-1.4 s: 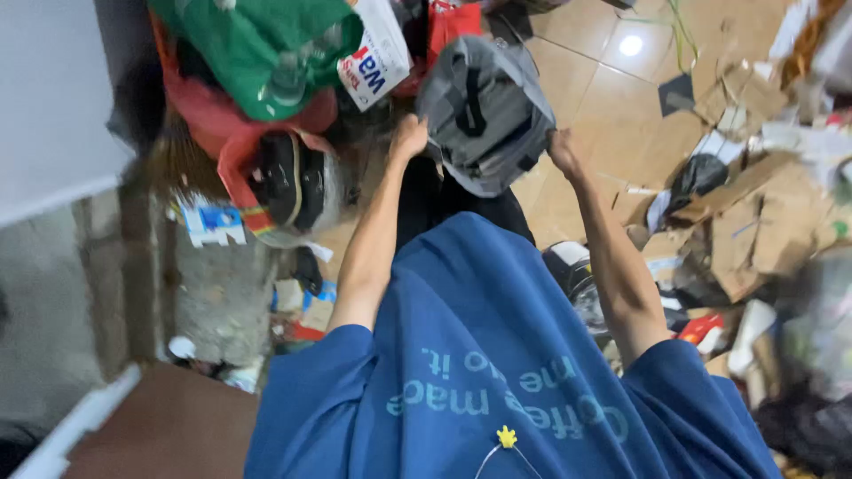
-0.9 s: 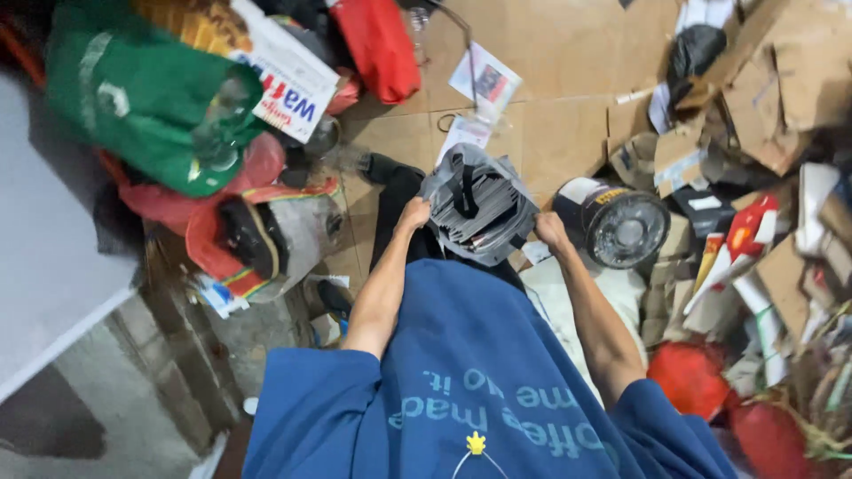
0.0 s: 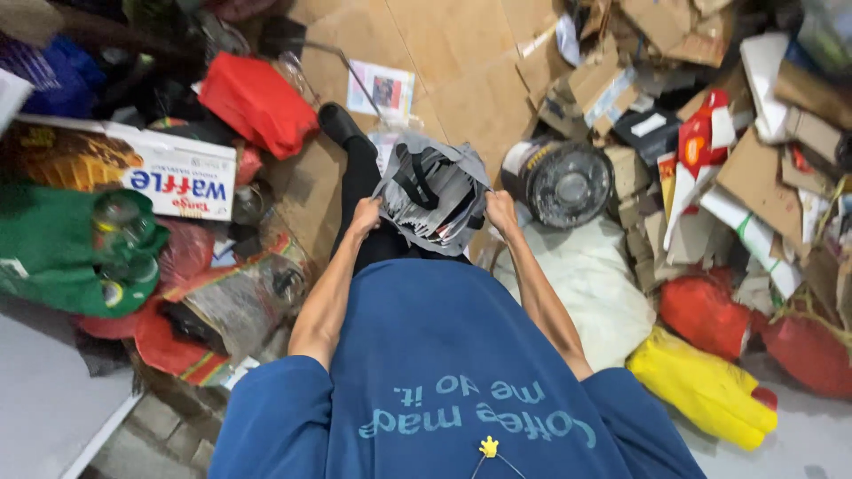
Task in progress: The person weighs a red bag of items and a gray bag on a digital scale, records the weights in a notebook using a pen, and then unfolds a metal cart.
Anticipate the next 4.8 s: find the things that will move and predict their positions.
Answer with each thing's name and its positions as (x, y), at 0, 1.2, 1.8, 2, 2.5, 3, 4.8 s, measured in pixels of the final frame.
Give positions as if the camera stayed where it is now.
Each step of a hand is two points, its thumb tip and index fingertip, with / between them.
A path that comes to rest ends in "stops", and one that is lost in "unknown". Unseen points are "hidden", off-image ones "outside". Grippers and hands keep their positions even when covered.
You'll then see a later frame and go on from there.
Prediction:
gray tote bag with black handles: (433, 194) outside outside outside stops
red bag filled with papers: (260, 104) (260, 104) (260, 104) (260, 104) (260, 104) (260, 104) (336, 107)
left hand: (381, 196)/(386, 207) outside outside/(215, 11) outside (291, 80)/(299, 89) (297, 102)/(305, 109) (361, 82)/(353, 106)
right hand: (487, 192)/(487, 204) outside outside outside outside (254, 72)/(226, 55) unknown

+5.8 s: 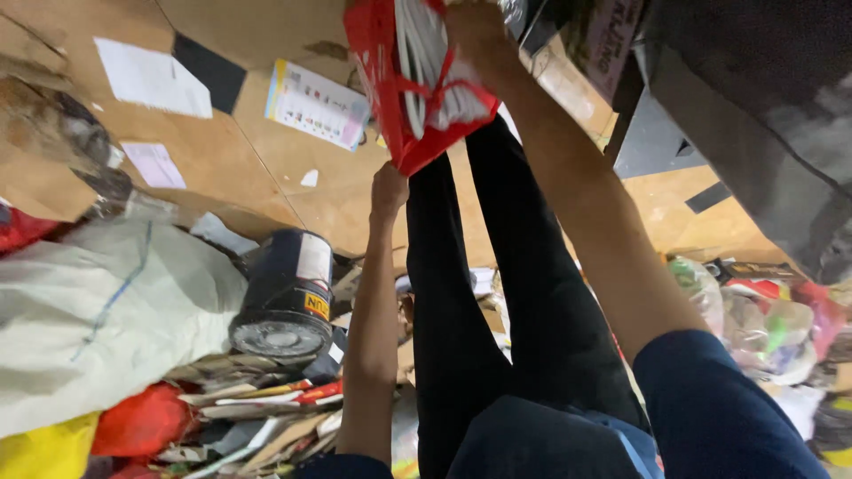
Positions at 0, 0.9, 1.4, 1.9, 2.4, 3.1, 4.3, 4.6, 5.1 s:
red bag filled with papers: (423, 77) (618, 285) (832, 333) outside outside outside outside stops
left hand: (398, 168)/(396, 170) (570, 281)/(562, 280) (792, 304)/(794, 285) (796, 260)/(830, 213) (807, 235)/(825, 196) outside unknown
right hand: (444, 19)/(452, 18) (639, 307)/(627, 319) (821, 367)/(781, 372) outside/(821, 223) outside/(851, 261) outside unknown

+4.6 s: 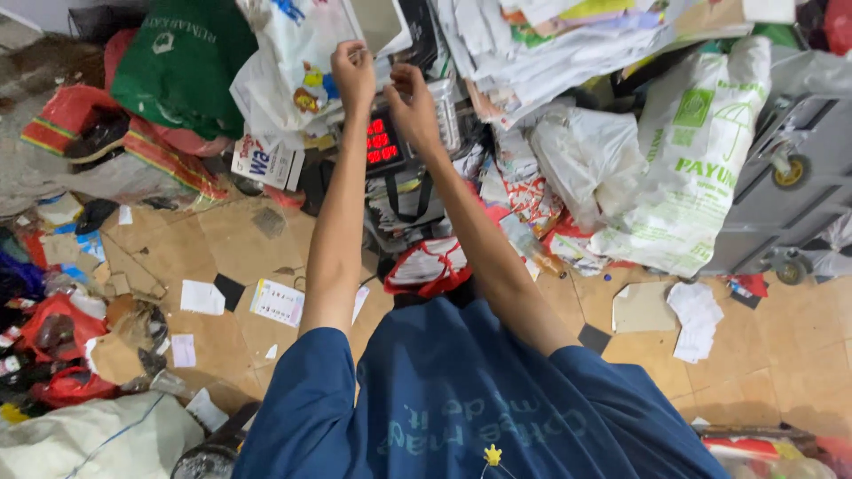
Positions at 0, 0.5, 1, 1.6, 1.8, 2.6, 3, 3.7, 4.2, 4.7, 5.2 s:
left hand: (365, 49)/(361, 43) (386, 29)/(352, 25) (377, 90)/(364, 76) (382, 161)/(348, 90) (366, 160)/(349, 89) (349, 137)/(353, 85) (352, 136)/(353, 84) (351, 147)/(348, 90) (349, 146)/(348, 91) (349, 145)/(348, 92) (349, 137)/(349, 94)
right hand: (388, 87)/(395, 68) (430, 103)/(430, 90) (446, 150)/(447, 124) (435, 174)/(445, 131) (437, 159)/(456, 107) (431, 156)/(449, 108) (424, 153)/(426, 104) (417, 170)/(424, 123) (429, 154)/(440, 114) (413, 180)/(417, 130) (415, 169)/(427, 121)

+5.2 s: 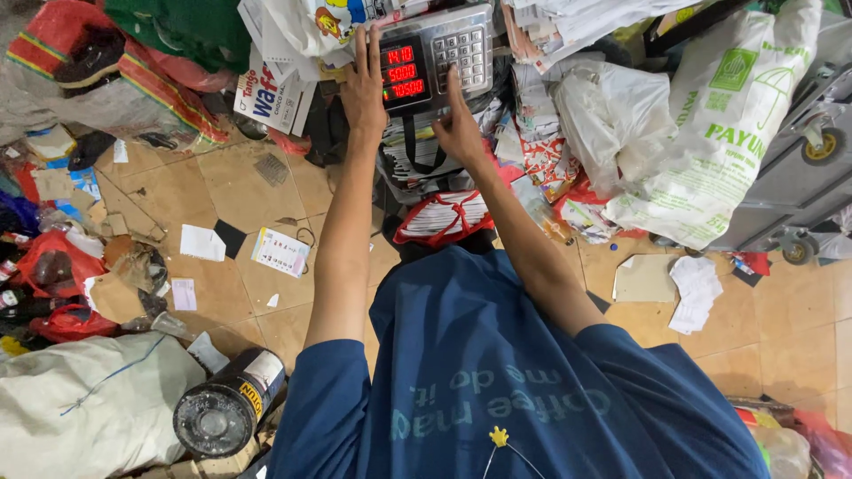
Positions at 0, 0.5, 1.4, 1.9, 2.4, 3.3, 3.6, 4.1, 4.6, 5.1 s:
left hand: (367, 80)/(371, 27) (367, 82)/(373, 28) (365, 83)/(370, 28) (364, 87)/(370, 27) (367, 97)/(371, 31) (370, 100)/(371, 29) (370, 101)/(370, 30) (369, 101)/(370, 30) (372, 103)/(371, 29) (370, 92)/(374, 29)
right hand: (437, 121)/(457, 65) (449, 159)/(459, 109) (467, 88)/(494, 34) (462, 110)/(479, 57) (458, 120)/(465, 66) (441, 109)/(445, 51) (440, 141)/(440, 90) (442, 152)/(443, 104) (444, 100)/(457, 52) (434, 113)/(442, 61)

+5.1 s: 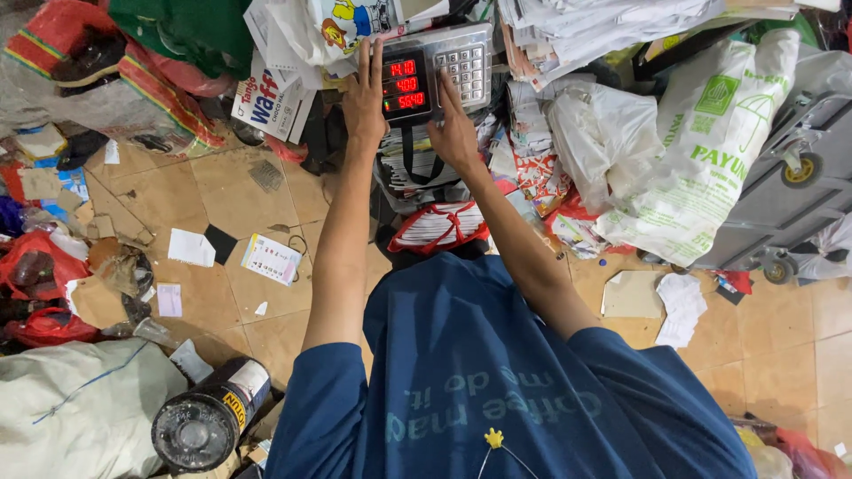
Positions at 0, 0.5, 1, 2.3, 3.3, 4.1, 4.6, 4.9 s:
right hand: (432, 123)/(442, 73) (443, 143)/(448, 100) (438, 154)/(442, 117) (458, 105)/(470, 56) (435, 125)/(441, 81) (431, 177)/(434, 138) (440, 166)/(446, 133) (438, 166)/(446, 128)

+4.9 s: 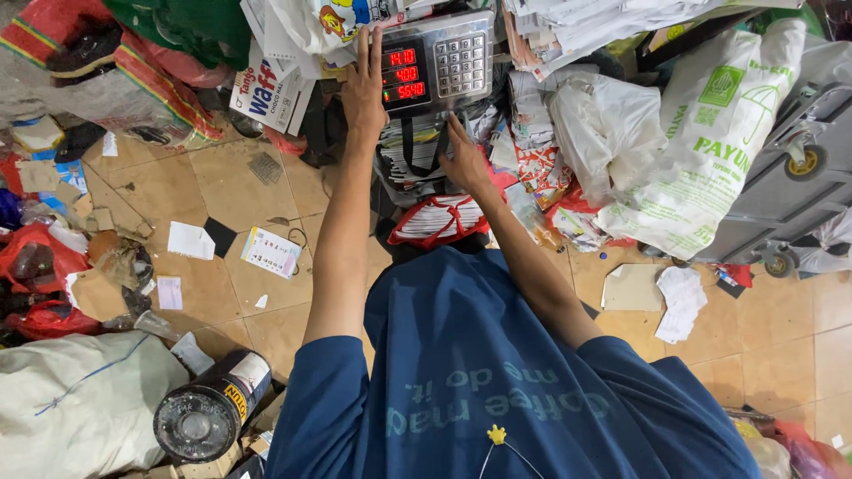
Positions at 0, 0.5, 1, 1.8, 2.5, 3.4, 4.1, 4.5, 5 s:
right hand: (441, 157)/(449, 118) (441, 162)/(449, 126) (440, 135)/(452, 84) (447, 127)/(457, 77) (449, 116)/(462, 66) (445, 123)/(451, 75) (436, 121)/(448, 76) (436, 110)/(448, 68) (438, 160)/(448, 121)

